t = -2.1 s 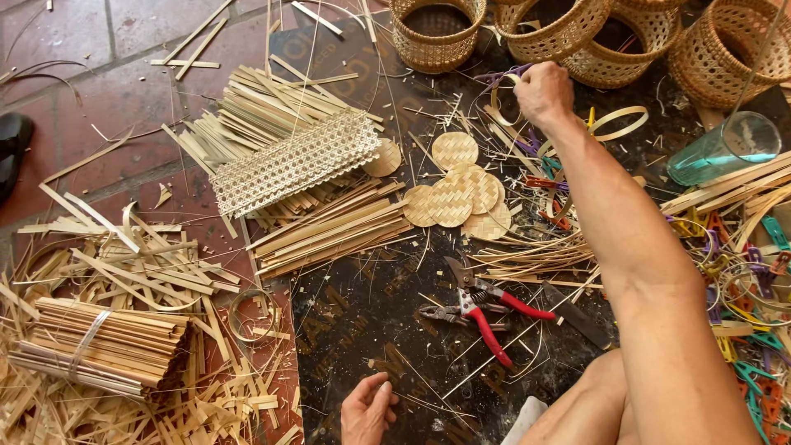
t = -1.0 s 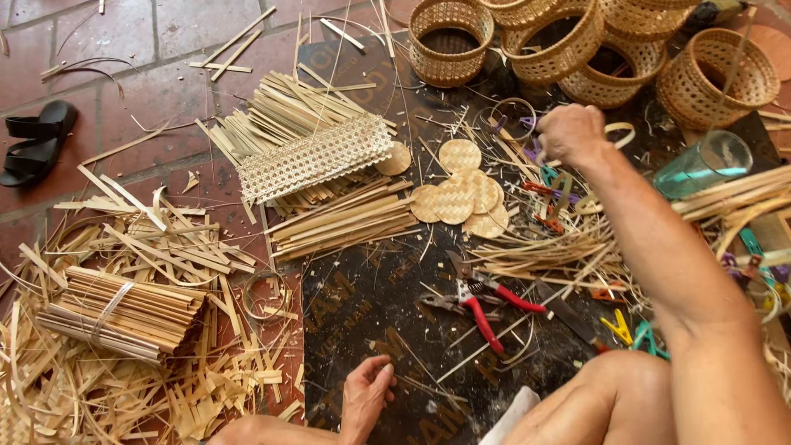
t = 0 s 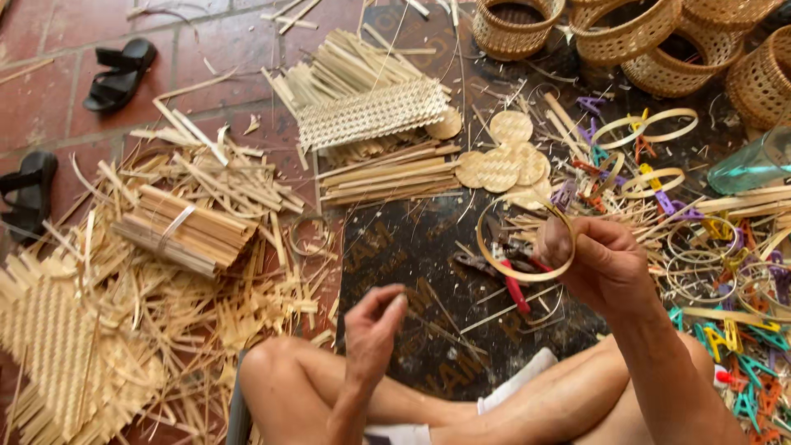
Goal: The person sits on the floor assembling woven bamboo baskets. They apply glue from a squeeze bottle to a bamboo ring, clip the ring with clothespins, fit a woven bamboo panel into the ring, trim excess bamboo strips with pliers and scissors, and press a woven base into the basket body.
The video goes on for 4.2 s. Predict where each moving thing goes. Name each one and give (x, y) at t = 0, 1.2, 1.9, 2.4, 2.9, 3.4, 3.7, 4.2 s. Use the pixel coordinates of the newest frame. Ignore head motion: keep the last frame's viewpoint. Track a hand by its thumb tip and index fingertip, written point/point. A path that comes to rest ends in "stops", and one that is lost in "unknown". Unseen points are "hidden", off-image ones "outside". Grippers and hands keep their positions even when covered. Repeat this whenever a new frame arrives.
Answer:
bamboo ring with purple clothespin: (525, 240) (435, 336) (471, 305) (458, 313) (481, 328) (477, 340) (475, 340) (478, 362)
yellow clothespin: (641, 306) (641, 306) (642, 285) (616, 288) (544, 360) (508, 360) (507, 361) (472, 342)
left hand: (401, 301)/(404, 290) (402, 334)/(410, 331) (430, 309)/(442, 314) (438, 333)/(447, 331) (462, 363)/(465, 351) (464, 373)/(462, 364) (466, 373)/(462, 359) (436, 354)/(447, 354)
right hand: (583, 241)/(565, 255) (675, 288)/(678, 290) (658, 298)/(649, 279) (624, 305)/(618, 275) (555, 376)/(536, 337) (520, 372)/(504, 352) (521, 369)/(505, 349) (606, 347)/(590, 344)

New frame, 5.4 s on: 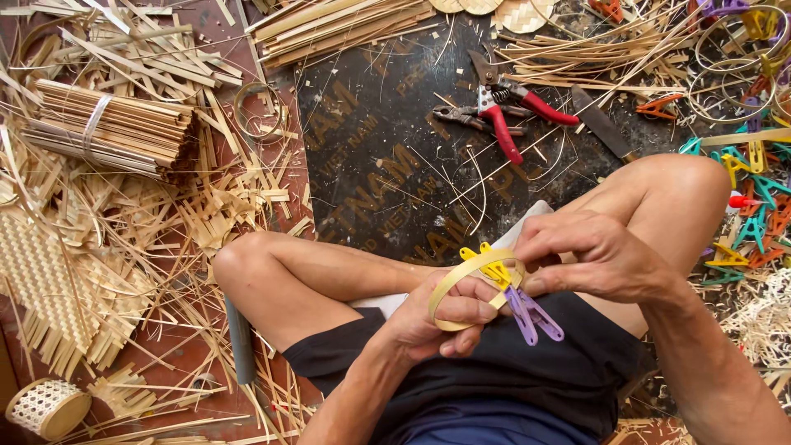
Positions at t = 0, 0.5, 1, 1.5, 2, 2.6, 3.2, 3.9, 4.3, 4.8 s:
bamboo ring with purple clothespin: (476, 289) (450, 284) (525, 226) (524, 219) (530, 239) (514, 228) (485, 199) outside outside outside
yellow clothespin: (487, 265) (457, 244) (495, 198) (485, 191) (480, 205) (469, 202) (454, 183) outside outside outside
glue bottle with red cap: (737, 200) (737, 200) (726, 203) (752, 224) (583, 244) (549, 233) (647, 224) (734, 216) (726, 191) (736, 207)
left hand: (488, 309)/(500, 311) (469, 279)/(473, 292) (506, 229)/(514, 232) (499, 225)/(502, 226) (483, 241)/(494, 237) (473, 237)/(484, 236) (464, 208)/(465, 215) outside outside (448, 42)/(448, 42)
right hand: (533, 290)/(515, 268) (609, 256)/(608, 235) (704, 197)/(732, 190) (720, 241)/(756, 229) (574, 254)/(602, 229) (556, 242)/(562, 210) (646, 238)/(669, 216) (701, 222)/(726, 222) (690, 203)/(727, 201) (703, 207)/(737, 208)

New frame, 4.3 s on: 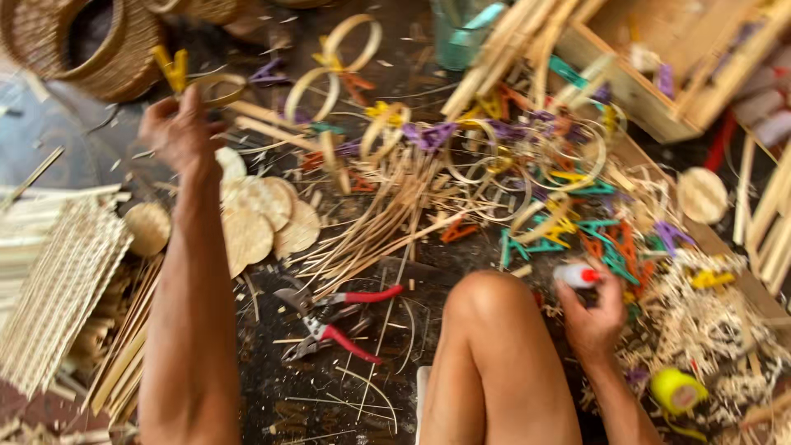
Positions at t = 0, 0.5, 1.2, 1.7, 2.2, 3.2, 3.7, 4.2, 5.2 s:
bamboo ring with purple clothespin: (215, 90) (182, 91) (182, 91) (182, 91) (182, 91) (182, 91) (160, 80) (138, 115) hidden
yellow clothespin: (172, 68) (173, 85) (173, 85) (173, 85) (173, 85) (173, 85) (152, 80) hidden hidden
glue bottle with red cap: (576, 276) (595, 279) (567, 322) stops
bamboo ring: (331, 161) (331, 161) (331, 161) (346, 176) outside outside (353, 409) (334, 422) outside
purple clothespin: (379, 126) (379, 126) (379, 126) (357, 251) (331, 392) (408, 359) stops
orange clothespin: (341, 138) (341, 138) (341, 138) (347, 135) (312, 394) (329, 399) (355, 401) (350, 407) (382, 303)
left hand: (191, 86)/(182, 98) (245, 357)/(250, 343) outside outside outside outside (330, 435)/(337, 433) outside outside
right hand: (562, 284)/(588, 263) (575, 277)/(601, 266) (633, 350)/(656, 340) (315, 212)/(319, 198) outside (299, 310)/(315, 312) (176, 73)/(170, 63) (118, 98)/(124, 93) outside/(293, 441)

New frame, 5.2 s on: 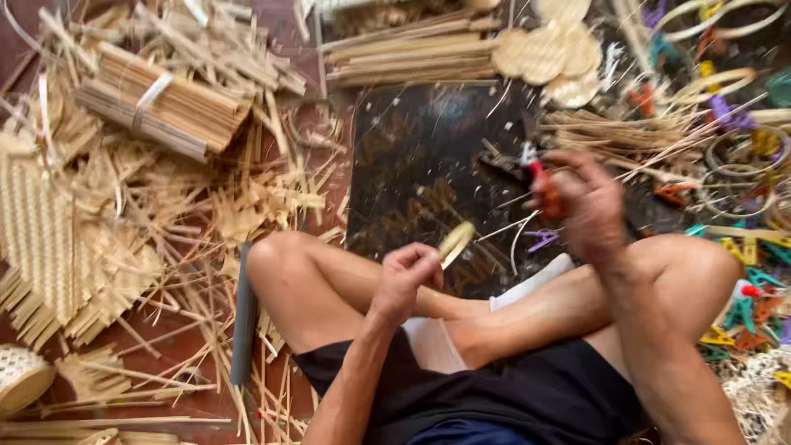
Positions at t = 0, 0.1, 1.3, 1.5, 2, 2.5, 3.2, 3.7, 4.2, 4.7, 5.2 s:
bamboo ring: (455, 245) (437, 240) (368, 216) (324, 164) (304, 111) (301, 119) stops
purple clothespin: (541, 240) (541, 240) (719, 238) hidden hidden hidden hidden hidden hidden hidden hidden
orange clothespin: (548, 194) (577, 201) hidden hidden hidden hidden hidden hidden hidden hidden hidden
bamboo ring: (698, 19) (698, 19) (698, 19) (698, 19) (688, 9) (484, 210) (457, 286) (292, 108) stops
teal clothespin: (664, 49) (664, 49) (664, 49) (664, 49) (647, 44) (443, 192) (485, 285) (688, 235) hidden hidden hidden
purple clothespin: (651, 18) (651, 18) (651, 18) (651, 18) (666, 2) (477, 210) (508, 268) (727, 213) (619, 215) stops
bamboo ring: (746, 15) (746, 15) (746, 15) (746, 15) (746, 15) (746, 15) (746, 15) (746, 15) (742, 14) (587, 126) (497, 264)
yellow clothespin: (710, 10) (710, 10) (710, 10) (710, 10) (710, 10) (710, 10) (710, 10) (710, 10) (715, 2) (598, 106) (502, 296)
orange clothespin: (712, 43) (712, 43) (712, 43) (712, 43) (712, 43) (712, 43) (712, 43) (712, 43) (708, 32) (544, 121) (458, 261)
left hand: (438, 260)/(442, 265) (413, 248)/(421, 252) (380, 232)/(387, 233) (346, 185)/(347, 192) (324, 108)/(313, 112) (450, 200)/(466, 209) (467, 319)/(463, 311) (314, 127)/(308, 124) (349, 143)/(343, 135) (477, 183)/(495, 185) (481, 292)/(486, 293)
right hand: (555, 184)/(542, 175) (586, 192)/(571, 185) (713, 249)/(731, 247) (746, 196)/(774, 188) outside (494, 245)/(488, 236) (493, 285)/(488, 260) (697, 224)/(735, 206) (748, 1)/outside (602, 177)/(596, 175) (512, 309)/(495, 282)

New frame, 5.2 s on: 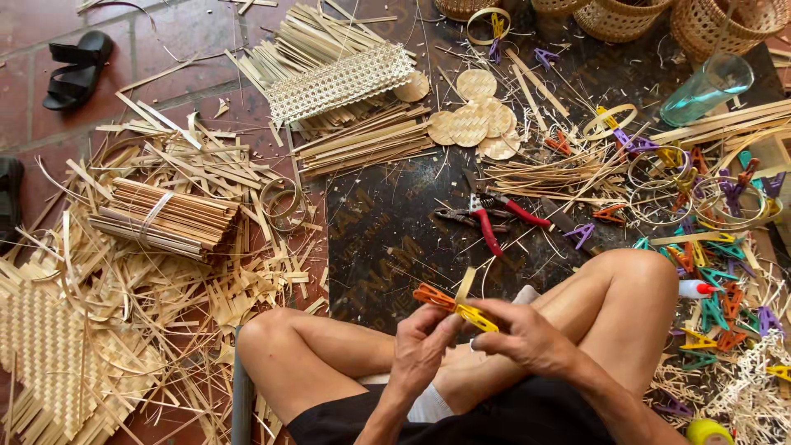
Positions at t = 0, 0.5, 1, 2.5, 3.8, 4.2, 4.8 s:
bamboo ring: (465, 290) (475, 336) (281, 193) (272, 195) hidden hidden hidden
yellow clothespin: (476, 319) (478, 309) (582, 221) stops
orange clothespin: (434, 297) (481, 344) (608, 215) stops
bamboo ring: (608, 121) (608, 121) (608, 121) (450, 301) (278, 198) (283, 207) (283, 207)
yellow clothespin: (607, 117) (607, 117) (607, 117) (437, 297) (639, 249) hidden hidden
purple clothespin: (622, 138) (622, 138) (622, 138) (465, 320) (605, 246) stops
bamboo ring: hidden hidden hidden hidden hidden (712, 145) (458, 268)
yellow clothespin: hidden hidden hidden hidden hidden (693, 135) (457, 264)
purple clothespin: hidden hidden hidden hidden hidden (719, 107) (487, 303)
left hand: (455, 318)/(461, 319) (468, 361)/(464, 355) (285, 214)/(282, 214) (439, 322)/(445, 323) (295, 221)/(280, 208) (330, 237)/(325, 224) (459, 304)/(466, 300)
right hand: (487, 329)/(468, 308) (480, 319)/(477, 297) (629, 177)/(651, 150) (471, 326)/(462, 326) (672, 157)/(675, 157) (735, 126)/(738, 130) (501, 290)/(496, 258)

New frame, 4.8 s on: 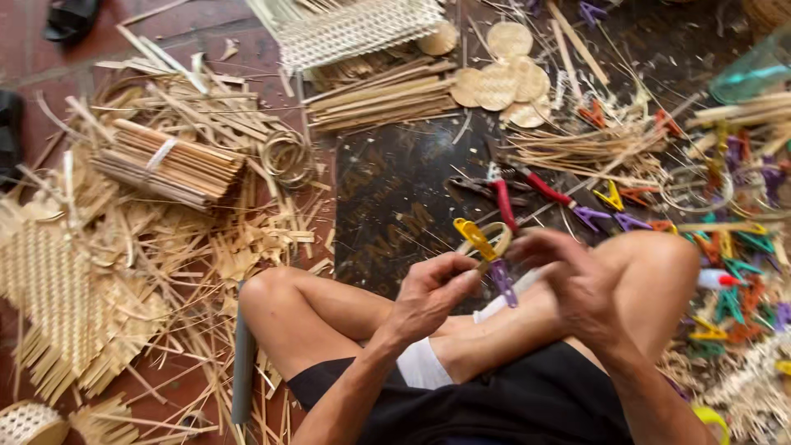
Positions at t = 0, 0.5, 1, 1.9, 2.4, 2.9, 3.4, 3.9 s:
bamboo ring: (484, 247) (479, 311) (520, 317) (441, 242) (253, 150) (262, 137) stops
yellow clothespin: (475, 239) (464, 316) (491, 314) (674, 282) (647, 232) (626, 194) stops
purple clothespin: (503, 282) (486, 326) (520, 325) (682, 311) hidden hidden hidden hidden
bamboo ring: hidden hidden hidden hidden hidden outside (529, 259) (463, 277)
purple clothespin: hidden hidden hidden hidden hidden hidden (504, 237) (463, 267)
orange clothespin: hidden hidden hidden hidden hidden hidden (528, 284) (562, 264)
left hand: (473, 280)/(480, 276) (455, 343)/(452, 336) (470, 339)/(465, 334) (402, 271)/(405, 266) (258, 157)/(257, 164) (260, 150)/(249, 143) (492, 258)/(504, 264) (459, 296)/(459, 293)
right hand: (521, 271)/(520, 236) (477, 333)/(473, 321) (502, 315)/(493, 312) (719, 272)/(650, 262) (655, 201)/(680, 197) outside (548, 247)/(555, 232) (529, 289)/(515, 264)

